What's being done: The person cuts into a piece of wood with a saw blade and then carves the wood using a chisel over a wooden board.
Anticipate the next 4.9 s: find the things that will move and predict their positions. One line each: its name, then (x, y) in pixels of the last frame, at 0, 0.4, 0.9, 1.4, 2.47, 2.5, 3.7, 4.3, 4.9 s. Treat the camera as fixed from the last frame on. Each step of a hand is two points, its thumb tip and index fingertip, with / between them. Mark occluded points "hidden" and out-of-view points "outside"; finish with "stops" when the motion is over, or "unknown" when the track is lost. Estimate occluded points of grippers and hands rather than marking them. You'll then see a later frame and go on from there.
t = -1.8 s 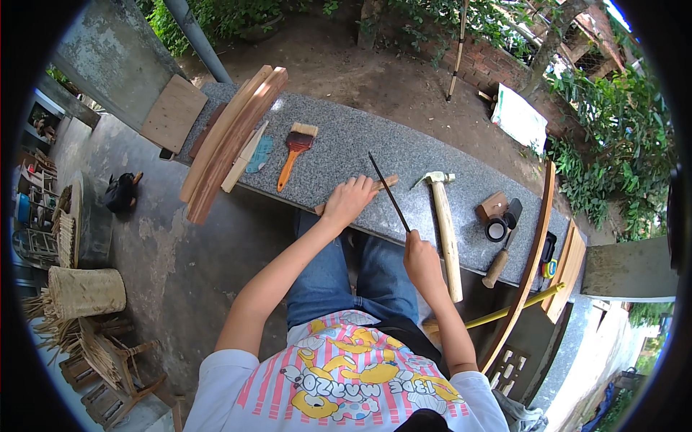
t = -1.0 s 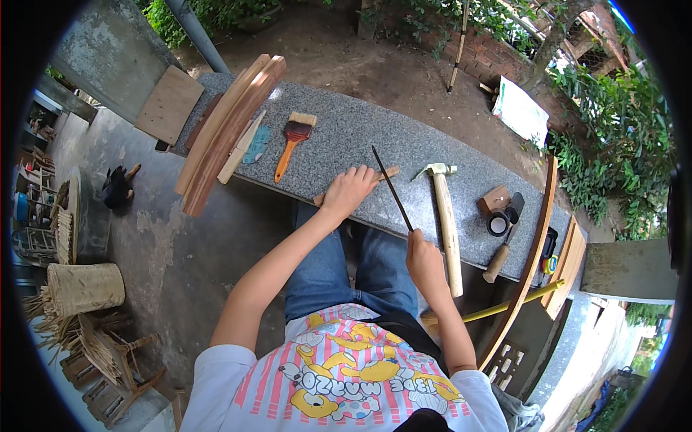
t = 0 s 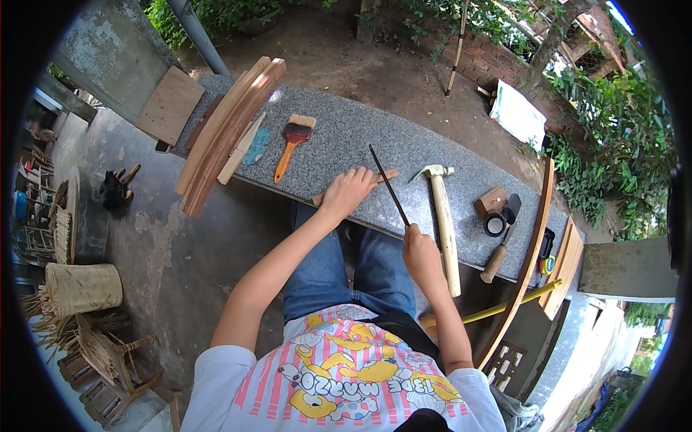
right hand: (407, 231)/(412, 239) (415, 229)/(417, 239) (407, 223)/(413, 222) (413, 237)/(414, 239) (414, 252)/(413, 245) (412, 247)/(412, 242) (408, 232)/(407, 225) (413, 248)/(412, 242) (414, 244)/(414, 240)

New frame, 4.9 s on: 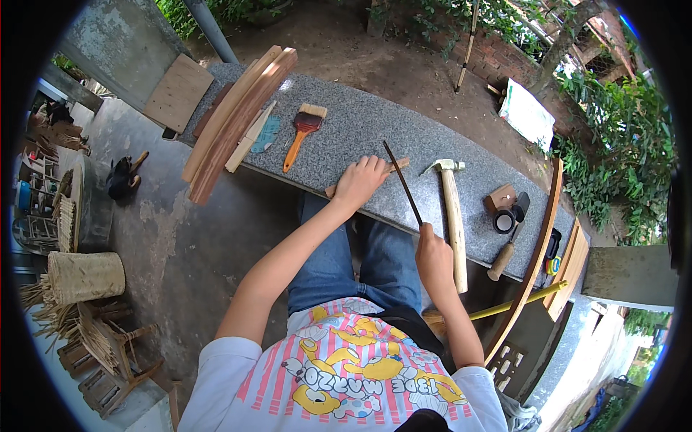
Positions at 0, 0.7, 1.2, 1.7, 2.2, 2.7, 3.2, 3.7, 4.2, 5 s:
thin metal saw blade: (408, 191) (404, 186) (404, 185) (402, 183) (401, 181) (401, 181) (400, 181) (400, 180) (400, 177) (405, 196)
right hand: (423, 238)/(423, 234) (420, 233)/(420, 228) (416, 227)/(418, 228) (418, 229)/(418, 225) (414, 222)/(416, 222) (416, 226)/(416, 222) (414, 227)/(415, 222) (415, 226)/(414, 221) (415, 223)/(414, 218) (417, 237)/(421, 239)

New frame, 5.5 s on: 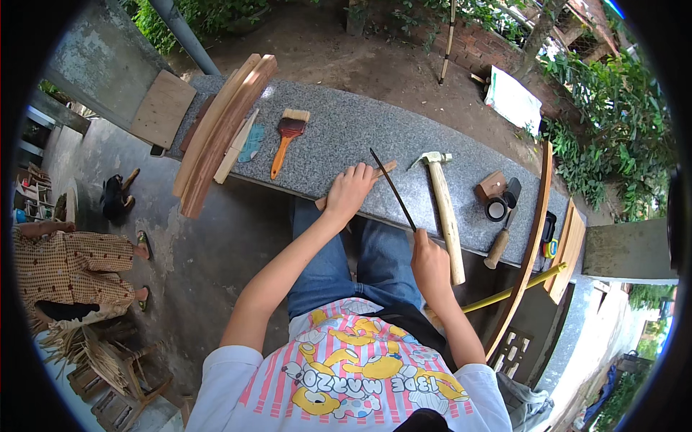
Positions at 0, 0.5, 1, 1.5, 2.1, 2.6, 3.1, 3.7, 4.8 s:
thin metal saw blade: (398, 198) (398, 202) (397, 197) (399, 200) (393, 188) (392, 191) (391, 189) (390, 189) (453, 196)
left hand: (375, 181)/(365, 176) (371, 183)/(363, 177) (374, 184)/(365, 178) (372, 183)/(364, 176) (376, 183)/(366, 176) (375, 181)/(365, 173) (376, 183)/(366, 175) (375, 180)/(364, 174) (333, 190)/(321, 179)
right hand: (418, 245)/(418, 240) (416, 240)/(419, 244) (418, 245)/(417, 239) (422, 246)/(421, 243) (414, 231)/(415, 230) (415, 238)/(416, 238) (412, 232)/(413, 232) (411, 236)/(411, 232) (455, 244)/(458, 238)

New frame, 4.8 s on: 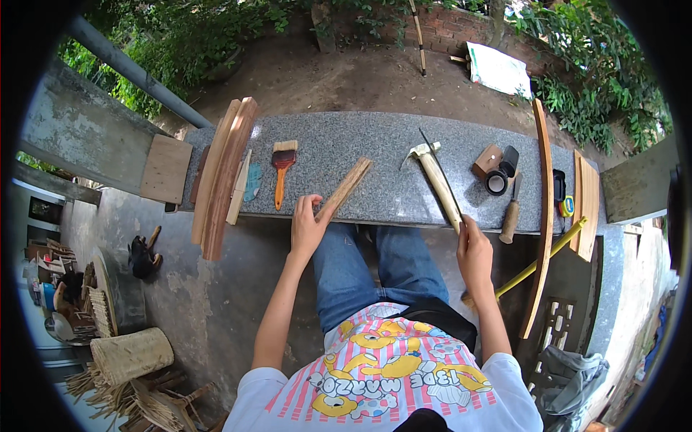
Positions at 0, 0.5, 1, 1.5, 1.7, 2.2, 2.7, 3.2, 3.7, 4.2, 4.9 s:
thin metal saw blade: (446, 181) (460, 179) stops
short wooden stick: (344, 190) (343, 196) (347, 211) (344, 210) (343, 209) (333, 217) (341, 219) (347, 227) (345, 227) (353, 223) (367, 201)
wooden-handled chisel: (512, 211) (512, 211) (512, 211) (512, 211) (513, 210) (549, 241) (445, 233) (399, 252) (426, 228) (426, 227) (417, 219)
left hand: (334, 207)/(320, 199) (334, 235)/(321, 225) (350, 255)/(335, 247) (352, 251)/(337, 235) (336, 246)/(324, 229) (321, 245)/(309, 227) (341, 247)/(331, 224) (348, 256)/(342, 236) (342, 252)/(331, 230) (346, 241)/(336, 214) (363, 193)/(365, 185)
right hand: (462, 228)/(463, 221) (474, 214)/(480, 204) (465, 210)/(470, 209) (494, 224)/(512, 209) (498, 225)/(517, 206) (548, 255)/(557, 243) (463, 263)/(466, 235) (416, 279)/(420, 255) (460, 233)/(452, 227) (460, 233)/(450, 224) (415, 248)/(418, 214)

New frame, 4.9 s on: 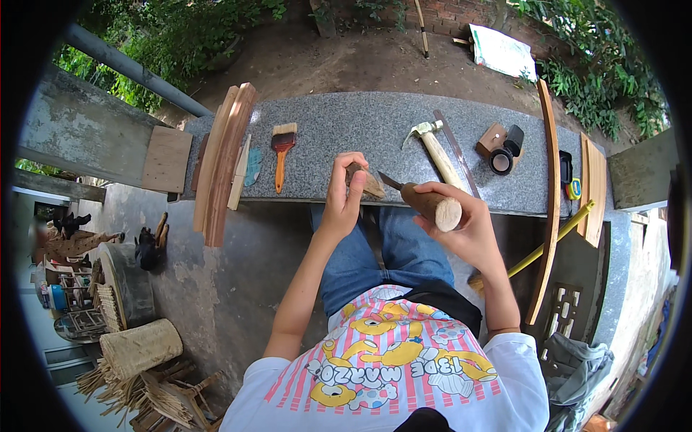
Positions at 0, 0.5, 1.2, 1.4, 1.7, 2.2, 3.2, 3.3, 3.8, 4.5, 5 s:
short wooden stick: (367, 180) (369, 182) (365, 172) (370, 175) (360, 171) (362, 170) (361, 170) (360, 171) (364, 168) (362, 170) (358, 166)
wooden-handled chisel: (416, 197) (446, 191) (396, 151) (389, 152) (394, 147) (388, 143) (392, 154) (386, 154) (391, 153) (386, 159) (387, 158)
left hand: (362, 172)/(364, 164) (351, 169)/(367, 163) (350, 151)/(368, 152) (353, 154)/(371, 154) (338, 151)/(355, 148) (340, 149)/(355, 145) (333, 147)/(348, 141) (333, 149)/(348, 143) (334, 144)/(349, 138) (336, 147)/(351, 141) (330, 144)/(345, 138)
right hand: (415, 227)/(418, 192) (418, 180)/(437, 171) (374, 119)/(382, 130) (370, 118)/(376, 128) (368, 118)/(375, 128) (358, 119)/(367, 127) (359, 135)/(368, 143) (359, 134)/(369, 140) (360, 132)/(368, 137) (364, 140)/(370, 146) (365, 140)/(372, 143)

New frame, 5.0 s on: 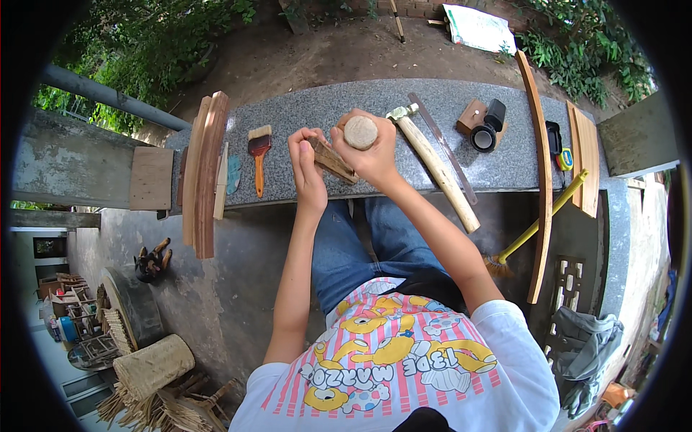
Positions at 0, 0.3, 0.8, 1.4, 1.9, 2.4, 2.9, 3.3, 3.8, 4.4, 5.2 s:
short wooden stick: (332, 161) (335, 164) (335, 162) (336, 164) (337, 162) (335, 161) (333, 163) (316, 188) (323, 206) (341, 208) (329, 211)
wooden-handled chisel: (356, 149) (350, 149) (353, 151) (351, 154) (352, 151) (351, 158) (358, 159) (384, 155) (422, 205) (392, 237) (385, 253)
left hand: (300, 142)/(315, 133) (304, 142)/(319, 133) (307, 141)/(320, 131) (306, 140)/(321, 132) (308, 138)/(321, 130) (308, 138)/(320, 130) (301, 147)/(316, 137) (298, 196)/(290, 185) (310, 233)/(301, 213) (337, 238)/(325, 216) (329, 238)/(313, 220)
right hand: (332, 133)/(340, 136) (327, 135)/(336, 138) (332, 136)/(340, 138) (329, 141)/(338, 143) (332, 140)/(340, 141) (330, 148)/(340, 149) (337, 148)/(345, 150) (355, 148)/(368, 141) (418, 194)/(427, 190) (415, 274)/(399, 243) (408, 292)/(389, 268)

